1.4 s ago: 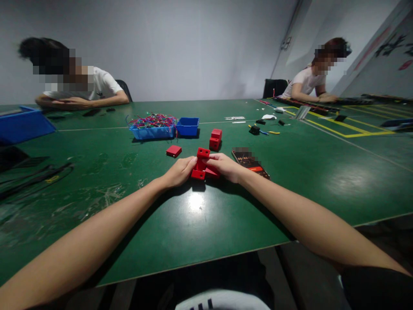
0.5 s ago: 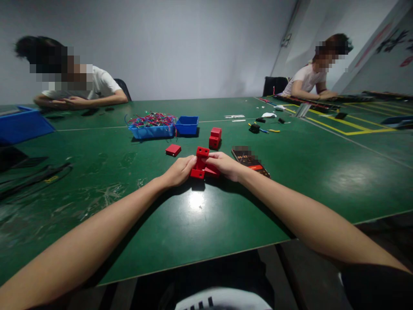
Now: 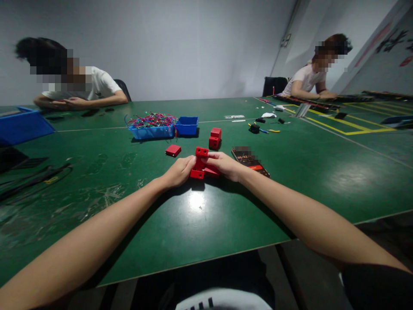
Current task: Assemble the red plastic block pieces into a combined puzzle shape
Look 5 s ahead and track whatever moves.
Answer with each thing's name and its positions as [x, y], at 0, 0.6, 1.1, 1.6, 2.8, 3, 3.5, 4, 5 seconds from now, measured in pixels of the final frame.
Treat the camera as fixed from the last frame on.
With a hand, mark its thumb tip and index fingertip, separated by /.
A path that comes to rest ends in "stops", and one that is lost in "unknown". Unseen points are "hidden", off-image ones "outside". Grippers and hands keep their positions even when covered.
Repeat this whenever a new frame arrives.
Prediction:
red U-shaped plastic block: [200, 164] [199, 164] [199, 159] [201, 159] [198, 155] [197, 156] [199, 157] [199, 157] [186, 148]
left hand: [198, 158]/[200, 167] [199, 158]/[202, 164] [201, 161]/[204, 157] [208, 174]/[205, 157] [203, 167]/[201, 158] [203, 168]/[201, 154] [205, 170]/[203, 155] [206, 169]/[203, 156] [196, 156]/[186, 148]
right hand: [200, 161]/[196, 159] [200, 161]/[198, 159] [198, 161]/[199, 156] [199, 158]/[203, 156] [200, 158]/[201, 158] [201, 157]/[201, 157] [202, 156]/[203, 158] [201, 155]/[202, 158] [199, 159]/[201, 149]

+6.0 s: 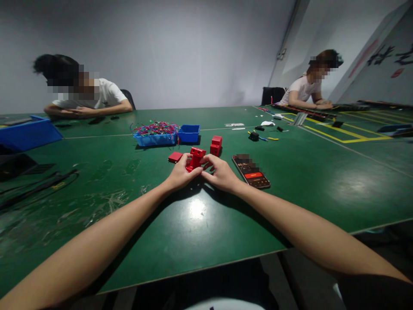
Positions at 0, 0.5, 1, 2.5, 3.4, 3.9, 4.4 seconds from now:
red U-shaped plastic block: [196, 159] [201, 167] stops
left hand: [203, 168]/[197, 158] [201, 167]/[203, 167] stops
right hand: [202, 172]/[201, 166] [204, 166]/[208, 166] stops

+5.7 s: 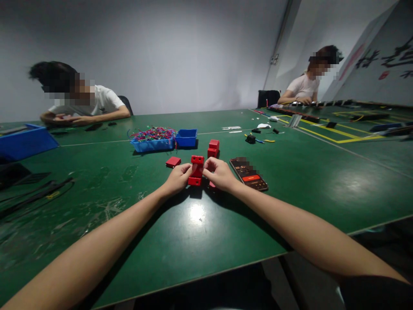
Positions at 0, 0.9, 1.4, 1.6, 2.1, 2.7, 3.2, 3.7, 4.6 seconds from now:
left hand: [198, 166]/[199, 174] [198, 166]/[199, 175] [199, 168]/[200, 169] [200, 170]/[201, 168] [200, 170]/[202, 165] [200, 169]/[203, 167] [198, 166]/[196, 164] [196, 165]/[194, 161] [200, 167]/[199, 164]
right hand: [203, 171]/[206, 171] [202, 174]/[206, 172] [202, 171]/[206, 170] [201, 172]/[203, 163] [201, 173]/[201, 161] [200, 172]/[201, 161] [198, 171]/[196, 159] [194, 182]/[194, 158] [201, 170]/[194, 171]

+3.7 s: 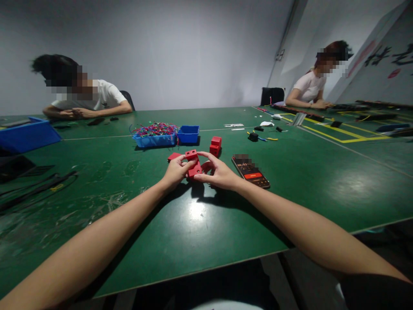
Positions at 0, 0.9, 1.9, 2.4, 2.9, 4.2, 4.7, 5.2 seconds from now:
red U-shaped plastic block: [194, 164] [197, 164] [192, 160] [190, 156] [191, 163] [196, 162] stops
flat red square plastic block: hidden hidden [211, 171] [210, 163] [212, 161] stops
left hand: [198, 162]/[196, 157] [202, 164]/[201, 161] [197, 159]/[193, 160] [197, 165]/[185, 157] [202, 177]/[191, 153] [206, 176]/[196, 152] stops
right hand: [196, 178]/[196, 154] [203, 166]/[196, 167] [202, 172]/[204, 164] [215, 153]/[207, 157] [205, 168]/[206, 158] [203, 162]/[203, 157] [203, 164]/[202, 152] [204, 166]/[205, 155]

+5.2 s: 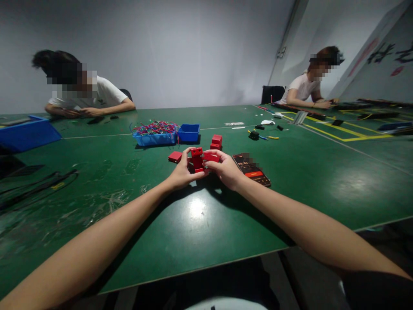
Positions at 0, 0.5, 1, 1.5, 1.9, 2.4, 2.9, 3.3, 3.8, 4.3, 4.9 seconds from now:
flat red square plastic block: [211, 158] [209, 160] [209, 159] [208, 160] [209, 160] [206, 164] [211, 159] [211, 161] stops
right hand: [205, 164]/[205, 154] [207, 170]/[205, 155] [202, 167]/[202, 158] [201, 164]/[199, 158] [201, 164]/[200, 159] [201, 169]/[199, 162] [205, 158]/[205, 161] [204, 159]/[208, 166] [204, 160]/[206, 166] stops

